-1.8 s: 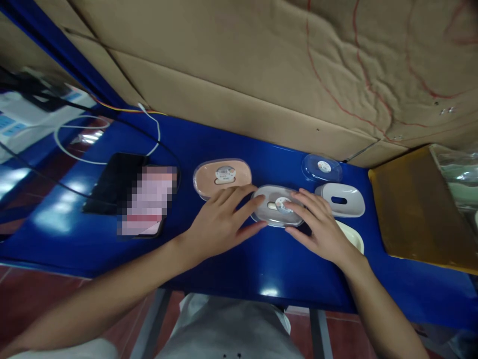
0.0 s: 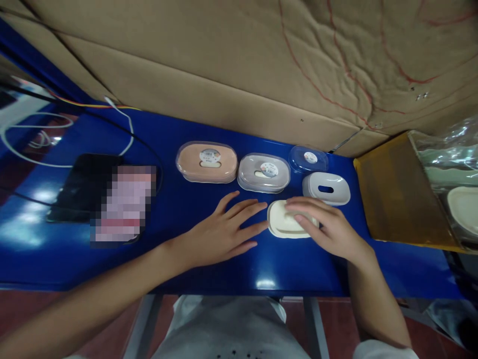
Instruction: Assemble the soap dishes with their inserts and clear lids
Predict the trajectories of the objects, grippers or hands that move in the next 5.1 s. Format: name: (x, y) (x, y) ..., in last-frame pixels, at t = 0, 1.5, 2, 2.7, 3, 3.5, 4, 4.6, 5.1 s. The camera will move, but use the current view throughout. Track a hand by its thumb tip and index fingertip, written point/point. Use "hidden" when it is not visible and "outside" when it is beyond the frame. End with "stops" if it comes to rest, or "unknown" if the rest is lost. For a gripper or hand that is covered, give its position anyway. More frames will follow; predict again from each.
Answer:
gray slotted soap dish insert: (326, 188) (266, 213) (265, 212) (267, 217) (267, 218) (268, 217) (263, 214) (263, 216) (263, 212)
clear lid with sticker: (308, 159) (308, 159) (308, 159) (308, 169) (311, 169) (284, 197) (273, 202) (264, 212) (265, 209)
left hand: (254, 239)/(269, 225) (253, 234)/(268, 206) (250, 234)/(266, 209) (250, 236)/(267, 218) (249, 235)/(268, 218) (251, 236)/(265, 224) (254, 234)/(252, 215) (252, 234)/(262, 202) (251, 230)/(263, 203)
right hand: (299, 217)/(285, 206) (275, 233)/(269, 204) (279, 233)/(270, 207) (306, 186)/(316, 165) (315, 182)/(319, 164) (296, 222)/(299, 184) (287, 223)/(290, 188) (273, 236)/(268, 201) (275, 235)/(272, 199)

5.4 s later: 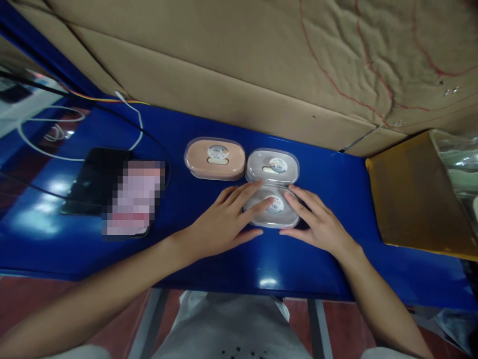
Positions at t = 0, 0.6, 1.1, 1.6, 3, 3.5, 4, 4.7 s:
peach slotted soap dish insert: (215, 160) (215, 160) (218, 161) (230, 183) (235, 188) (236, 184) (233, 184) (222, 231)
large clear lid with sticker: (216, 156) (216, 156) (217, 156) (228, 179) (256, 236) (256, 236) (256, 235) (242, 198)
large cream soap dish base: hidden hidden hidden hidden hidden (241, 206) (239, 203) (223, 257)
gray slotted soap dish insert: (272, 207) (273, 209) (320, 190) (332, 181) stops
clear lid with sticker: (273, 204) (274, 207) (322, 187) (334, 178) stops
left hand: (260, 228)/(273, 200) (260, 229)/(274, 205) (231, 181)/(233, 157) (238, 198)/(243, 171) (239, 204)/(238, 184) (240, 202)/(236, 189) (229, 204)/(236, 186) (218, 247)/(223, 231)
right hand: (282, 231)/(287, 192) (283, 231)/(281, 194) (334, 207)/(336, 179) (318, 203)/(304, 191) (281, 232)/(271, 216) (281, 230)/(273, 216) (274, 255)/(265, 223) (276, 230)/(267, 212)

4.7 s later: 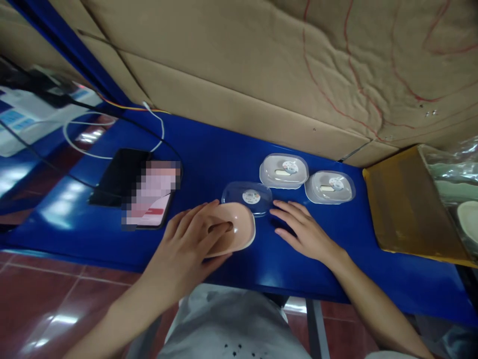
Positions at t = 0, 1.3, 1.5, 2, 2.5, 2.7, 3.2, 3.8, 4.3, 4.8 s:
peach slotted soap dish insert: (229, 227) (242, 213) (242, 201) (230, 184) stops
large clear lid with sticker: (247, 198) (238, 154) stops
large cream soap dish base: (229, 249) (242, 247) (240, 242) (215, 219) stops
gray slotted soap dish insert: (284, 173) (284, 173) (284, 173) (284, 173) (284, 173) (288, 180) (286, 189) (283, 196) stops
clear lid with sticker: (285, 170) (285, 170) (285, 170) (285, 170) (285, 170) (289, 175) (294, 159) (288, 157) stops
left hand: (224, 242)/(229, 227) (247, 231)/(246, 214) (244, 217)/(245, 200) (253, 232)/(259, 203) (260, 220)/(274, 198) (269, 224)/(285, 205) (270, 222)/(282, 199) (273, 224)/(275, 213) (273, 221)/(271, 214) (273, 230)/(276, 221)
right hand: (277, 230)/(270, 213) (263, 266)/(255, 252) (264, 259)/(257, 249) (277, 236)/(269, 223) (291, 200)/(292, 175) (293, 198)/(292, 177) (290, 174)/(290, 151) (284, 197)/(283, 184) (290, 210)/(277, 194) (289, 212)/(281, 198)

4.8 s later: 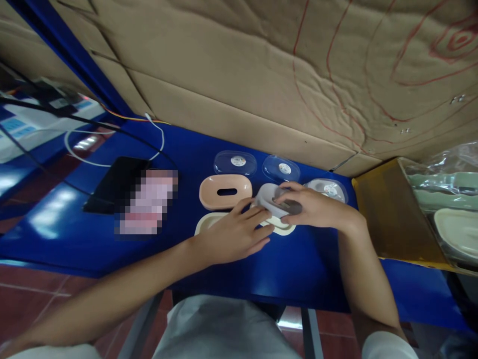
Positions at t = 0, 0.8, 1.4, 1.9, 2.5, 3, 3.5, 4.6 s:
gray slotted soap dish insert: (276, 201) (276, 188) (280, 190) stops
gray slotted soap dish insert: (326, 192) (326, 192) (326, 192) (326, 192) (319, 216) (319, 217) (332, 193) (321, 209)
clear lid with sticker: (329, 189) (329, 189) (326, 194) (320, 180) stops
left hand: (268, 237)/(271, 228) (264, 249)/(271, 249) (265, 255)/(266, 259) (263, 251)/(267, 254) (259, 264)/(278, 240) (261, 253)/(276, 236) (262, 249)/(273, 237) (265, 243)/(277, 232)
right hand: (284, 219)/(276, 205) (285, 204)/(273, 192) (328, 214)/(325, 183) (320, 192)/(321, 172) (317, 237)/(313, 206) (318, 236)/(311, 219) (324, 209)/(331, 191) (316, 216)/(310, 207)

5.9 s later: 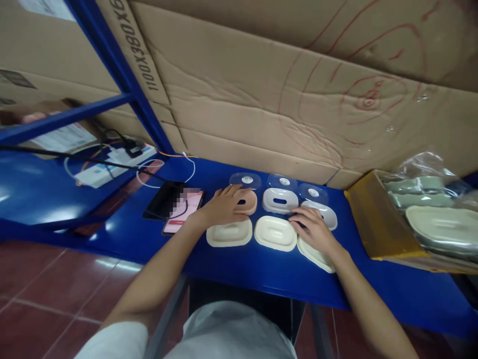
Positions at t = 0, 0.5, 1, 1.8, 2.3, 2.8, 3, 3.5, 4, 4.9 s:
peach slotted soap dish insert: (240, 201) (240, 201) (231, 232) (232, 228) (241, 221) (246, 215) stops
large clear lid with sticker: (245, 182) (245, 182) (245, 182) (245, 182) (246, 182) (243, 183) (239, 193) (246, 215) stops
large cream soap dish base: (229, 232) (229, 232) (230, 236) (232, 243) hidden hidden hidden hidden hidden hidden
left hand: (246, 215)/(250, 191) (243, 214)/(247, 190) (237, 247)/(239, 221) (228, 244)/(226, 213) (241, 202)/(242, 181) (243, 193)/(238, 177) (240, 201)/(235, 184) (243, 231)/(242, 206) stops
right hand: (294, 223)/(289, 222) (297, 228)/(289, 224) (281, 250)/(269, 243) (247, 240)/(237, 219) (257, 233)/(245, 209) (255, 229)/(247, 200) (257, 223)/(253, 188) (262, 230)/(249, 208) (261, 229)/(244, 211) (262, 226)/(241, 212)

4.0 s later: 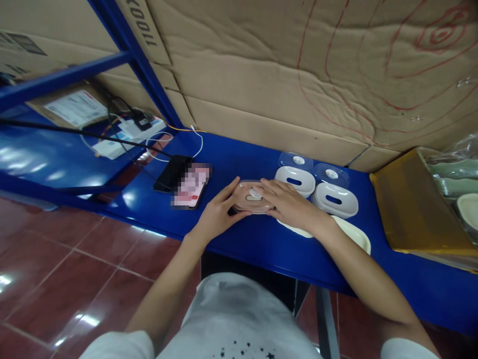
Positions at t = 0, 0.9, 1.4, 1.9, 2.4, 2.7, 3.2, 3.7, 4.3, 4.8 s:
peach slotted soap dish insert: (252, 197) (252, 194) (249, 165) stops
large clear lid with sticker: (252, 194) (252, 191) (249, 162) stops
gray slotted soap dish insert: (295, 182) (295, 182) (294, 182) (294, 183) (287, 190) (279, 195) (279, 196) (277, 194) (280, 197) (282, 200)
clear lid with sticker: (297, 162) (297, 162) (297, 162) (297, 162) (297, 162) (297, 162) (297, 162) (297, 162) (294, 162) (295, 172)
cream soap dish base: (297, 226) (297, 226) (297, 226) (289, 200) (268, 178) (267, 179) hidden hidden hidden hidden
left hand: (248, 212)/(248, 186) (248, 209)/(247, 187) (261, 185)/(265, 168) (281, 226)/(293, 201) (269, 207)/(274, 180) (271, 209)/(276, 177) (267, 208)/(276, 179) (267, 205)/(274, 180) (267, 207)/(277, 187) (268, 210)/(280, 187)
right hand: (270, 209)/(252, 189) (270, 206)/(248, 189) (301, 198)/(291, 180) (298, 196)/(296, 171) (292, 205)/(288, 175) (285, 208)/(276, 176) (284, 209)/(276, 182) (282, 209)/(272, 180) (295, 177)/(296, 160) (292, 183)/(295, 162)

